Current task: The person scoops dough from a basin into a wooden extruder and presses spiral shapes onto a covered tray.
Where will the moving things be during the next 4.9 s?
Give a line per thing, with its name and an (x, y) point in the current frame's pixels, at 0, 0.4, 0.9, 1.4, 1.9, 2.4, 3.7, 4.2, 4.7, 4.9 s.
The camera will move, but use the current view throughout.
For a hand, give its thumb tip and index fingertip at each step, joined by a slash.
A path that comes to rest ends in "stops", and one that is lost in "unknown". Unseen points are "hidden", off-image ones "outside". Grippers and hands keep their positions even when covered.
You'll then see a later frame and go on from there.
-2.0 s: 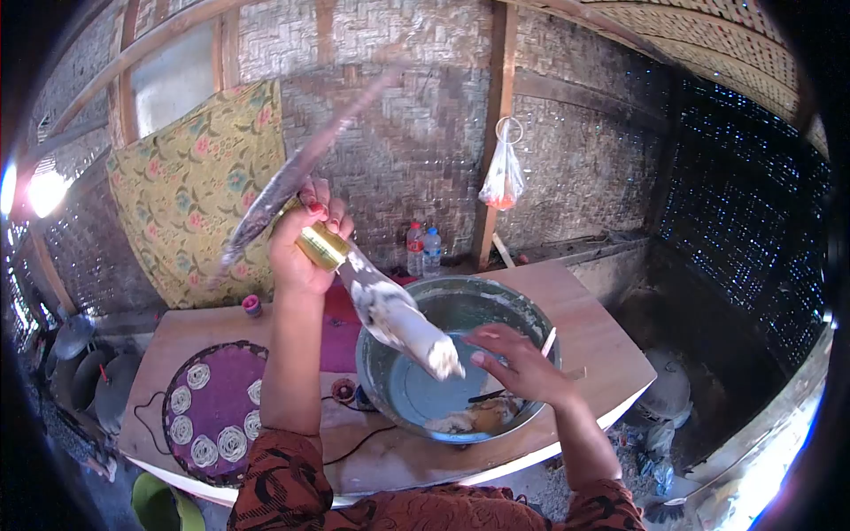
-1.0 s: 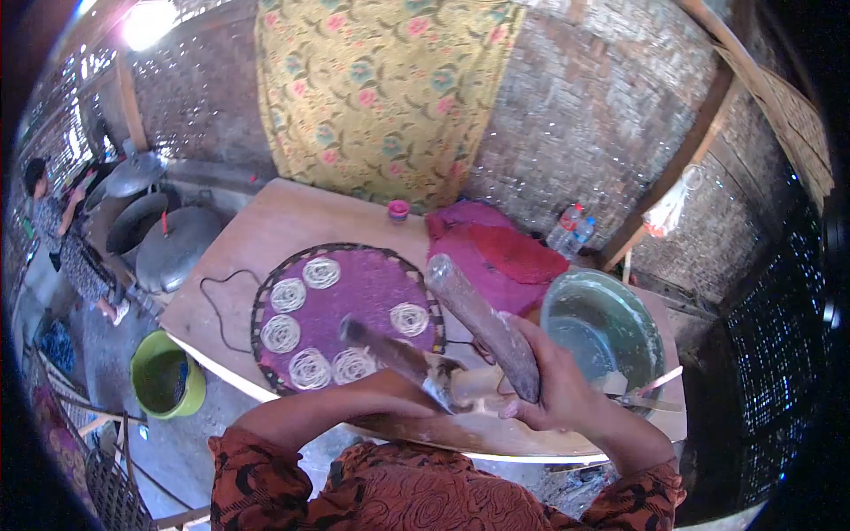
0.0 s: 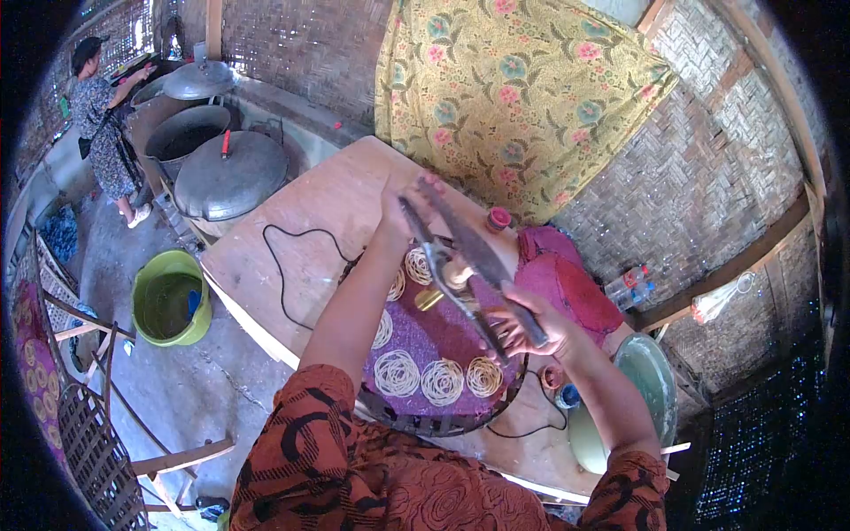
wooden extruder base with brass barrel: (442, 276) (449, 261) (456, 262) (443, 277) (480, 311) (503, 317) (288, 303) (254, 297) (259, 285) (260, 286)
wooden extruder plunger: (478, 255) (479, 236) (484, 233) (463, 257) (506, 284) (524, 292) (314, 269) (270, 276) (277, 267) (277, 265)
left hand: (397, 166)/(429, 175) (384, 152)/(413, 157) (390, 138)/(414, 149) (386, 164)/(410, 174) (413, 189)/(445, 206) (433, 188)/(457, 202) (76, 158)/(144, 200) (145, 205)/(218, 230) (158, 187)/(224, 216) (155, 192)/(220, 218)
right hand: (512, 287)/(481, 325) (516, 263)/(500, 304) (520, 271)/(507, 306) (492, 294)/(480, 317) (549, 305)/(524, 352) (573, 314)/(553, 364) (474, 334)/(462, 322) (461, 333)/(449, 325) (467, 326)/(458, 320) (468, 326)/(462, 320)

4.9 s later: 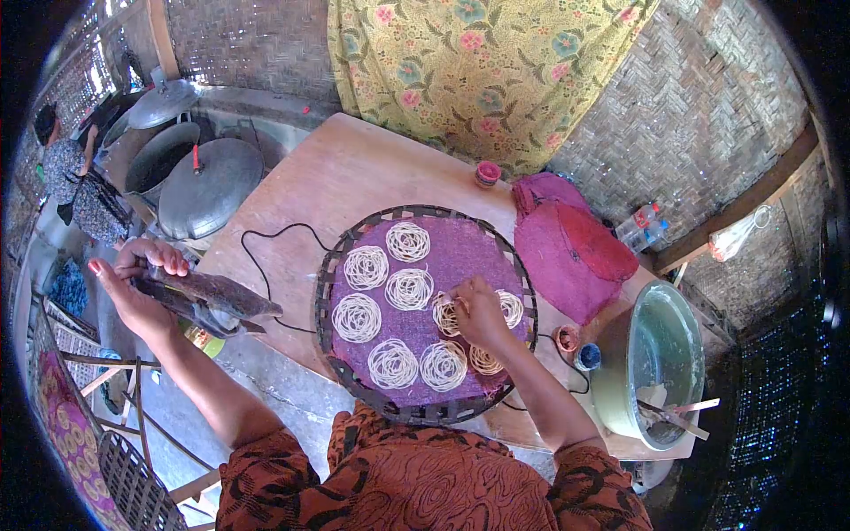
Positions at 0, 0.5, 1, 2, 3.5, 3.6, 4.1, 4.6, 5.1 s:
wooden extruder base with brass barrel: (209, 319) (207, 321) (204, 324) (202, 326) (204, 328) (203, 329) (209, 332) (374, 278) (511, 244)
wooden extruder plunger: (220, 293) (222, 296) (220, 298) (217, 302) (219, 302) (217, 303) (220, 304) (413, 246) (529, 222)
left hand: (92, 263)/(156, 262) (93, 271)/(154, 273) (86, 282)/(139, 279) (85, 290)/(137, 288) (86, 290)/(139, 288) (86, 290)/(139, 289) (90, 283)/(142, 287) (160, 45)/(208, 96) (436, 130)/(463, 146)
right hand: (461, 303)/(454, 297) (460, 299)/(452, 290) (457, 302)/(442, 298) (454, 294)/(437, 284) (469, 305)/(447, 295) (469, 302)/(449, 292) (483, 293)/(470, 280) (549, 314)/(537, 272) (572, 236)/(546, 280)

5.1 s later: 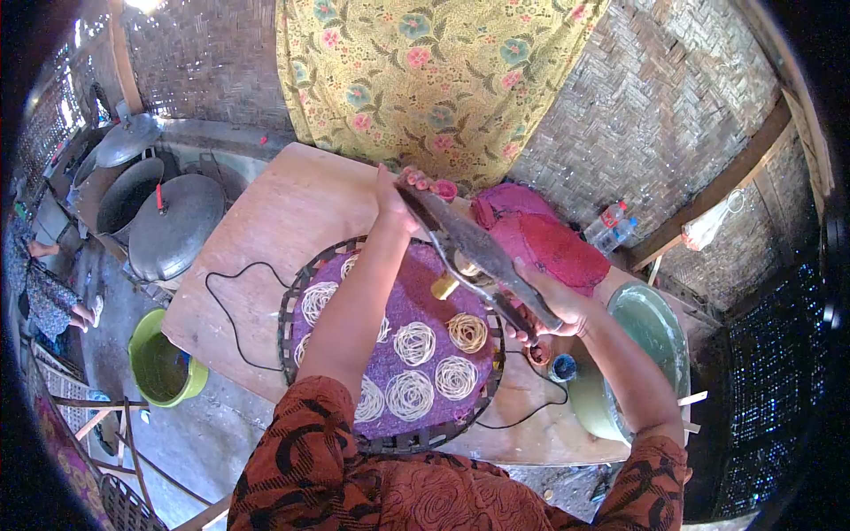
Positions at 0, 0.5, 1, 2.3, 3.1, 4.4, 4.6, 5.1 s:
wooden extruder base with brass barrel: (461, 272) (420, 268) (415, 264) (459, 268) (471, 279) (307, 283) (271, 283) (388, 437)
wooden extruder plunger: (478, 248) (431, 243) (425, 237) (472, 244) (487, 263) (414, 221) (276, 328) (262, 524)
left hand: (379, 160)/(405, 174) (330, 172)/(352, 182) (321, 164)/(341, 175) (370, 170)/(396, 179) (388, 183)/(410, 196) (255, 136)/(283, 166) (60, 279)/(85, 307) (104, 488)/(147, 516)
right hand: (523, 259)/(500, 306) (475, 252)/(474, 302) (474, 251)/(476, 299) (517, 250)/(513, 299) (528, 272)/(532, 316) (452, 273)/(445, 261) (491, 249)/(487, 229) (547, 362)/(534, 365)

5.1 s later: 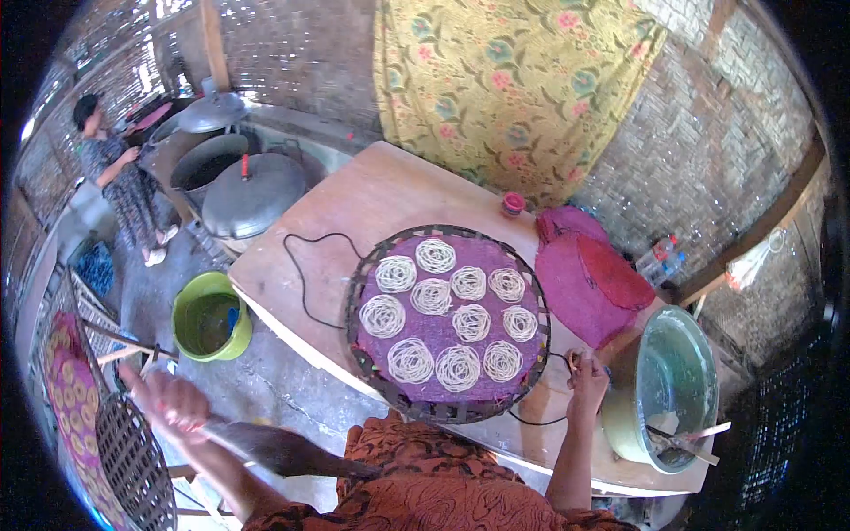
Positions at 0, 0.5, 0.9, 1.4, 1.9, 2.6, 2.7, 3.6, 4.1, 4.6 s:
wooden extruder base with brass barrel: (441, 374) (495, 486) outside outside outside hidden (768, 440) (701, 373) (697, 373) (745, 389)
wooden extruder plunger: (282, 450) outside (536, 521) outside hidden hidden (756, 453) hidden hidden hidden
wooden dough spatula: (684, 445) (684, 445) (684, 445) (684, 445) (684, 445) (684, 445) (673, 441) (648, 437) (689, 452) (771, 390)
left hand: (122, 371)/(159, 407) (223, 518)/outside outside outside outside unknown
right hand: (588, 352)/(576, 355) outside/(454, 513) outside outside unknown

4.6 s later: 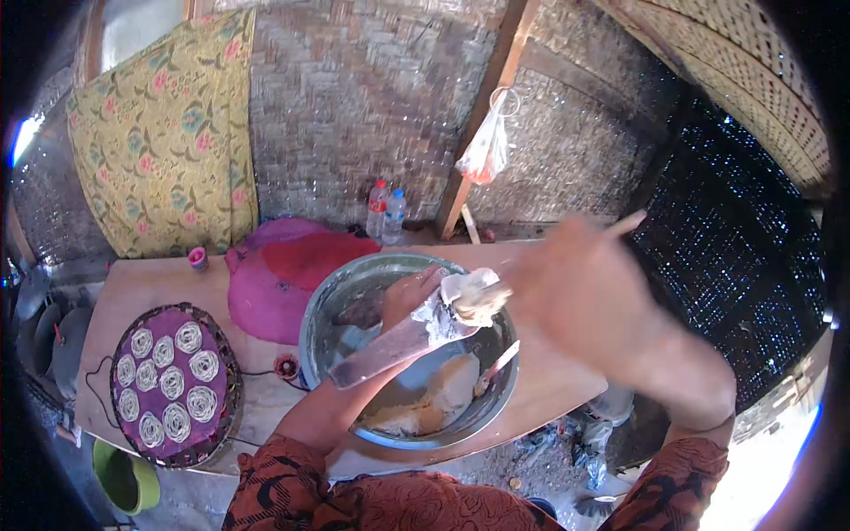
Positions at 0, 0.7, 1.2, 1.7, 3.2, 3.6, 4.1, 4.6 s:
wooden extruder base with brass barrel: (445, 312) (450, 311) (454, 319) (447, 292) (246, 516) (223, 523) (123, 450) (103, 308)
wooden extruder plunger: hidden hidden hidden hidden outside outside (122, 430) (107, 281)
wooden dough spatula: (511, 283) (536, 327) (550, 322) (460, 264) (482, 394) stops
left hand: (475, 319)/(459, 284) (476, 312)/(458, 281) (474, 311)/(460, 286) (464, 291)/(448, 267) (270, 515)/(251, 500) outside/(250, 521) (144, 476)/(143, 440) (84, 219)/(98, 217)
right hand: (544, 294)/(534, 273) (538, 358)/(528, 324) (553, 366)/(547, 339) (510, 366)/(508, 326) outside/(338, 515) outside/(196, 526) (132, 482)/(147, 463) (107, 337)/(125, 341)

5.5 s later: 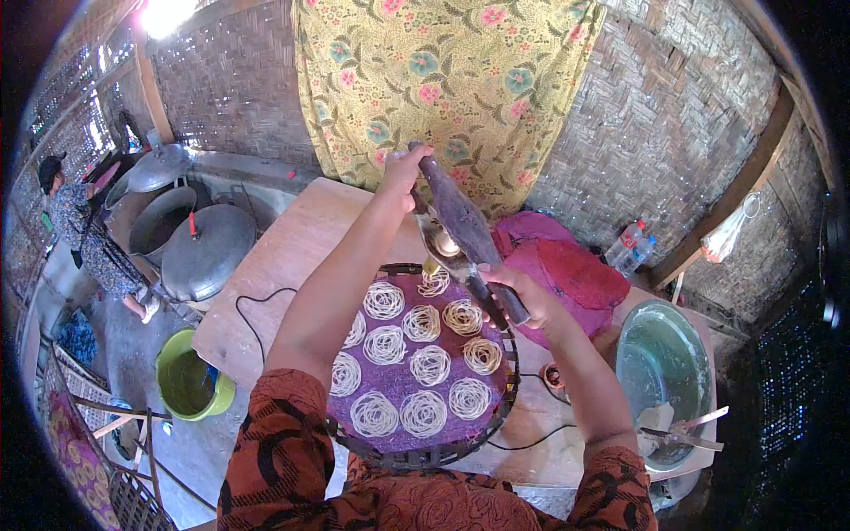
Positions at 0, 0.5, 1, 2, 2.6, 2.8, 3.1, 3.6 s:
wooden extruder base with brass barrel: (442, 252) (438, 255) (447, 250) (222, 350) (217, 338) (220, 339) (211, 347) (212, 358)
wooden extruder plunger: (465, 226) (461, 231) (470, 243) (223, 324) (227, 321) (230, 325) (223, 332) (221, 343)
round red mesh cloth: (583, 275) (583, 275) (583, 275) (579, 276) (575, 242) (492, 225) (428, 338) (413, 355)
left hand: (433, 146)/(427, 154) (429, 152)/(422, 156) (443, 169)/(434, 168) (176, 282)/(147, 271) (191, 268)/(162, 254) (196, 270)/(170, 260) (189, 283)/(162, 275) (182, 301)/(157, 295)
right hand: (487, 268)/(478, 290) (483, 276)/(474, 294) (486, 293)/(484, 295) (577, 297)/(583, 295) (606, 227)/(595, 210) (533, 279)/(522, 251) (393, 396)/(378, 366) (374, 418)/(363, 393)

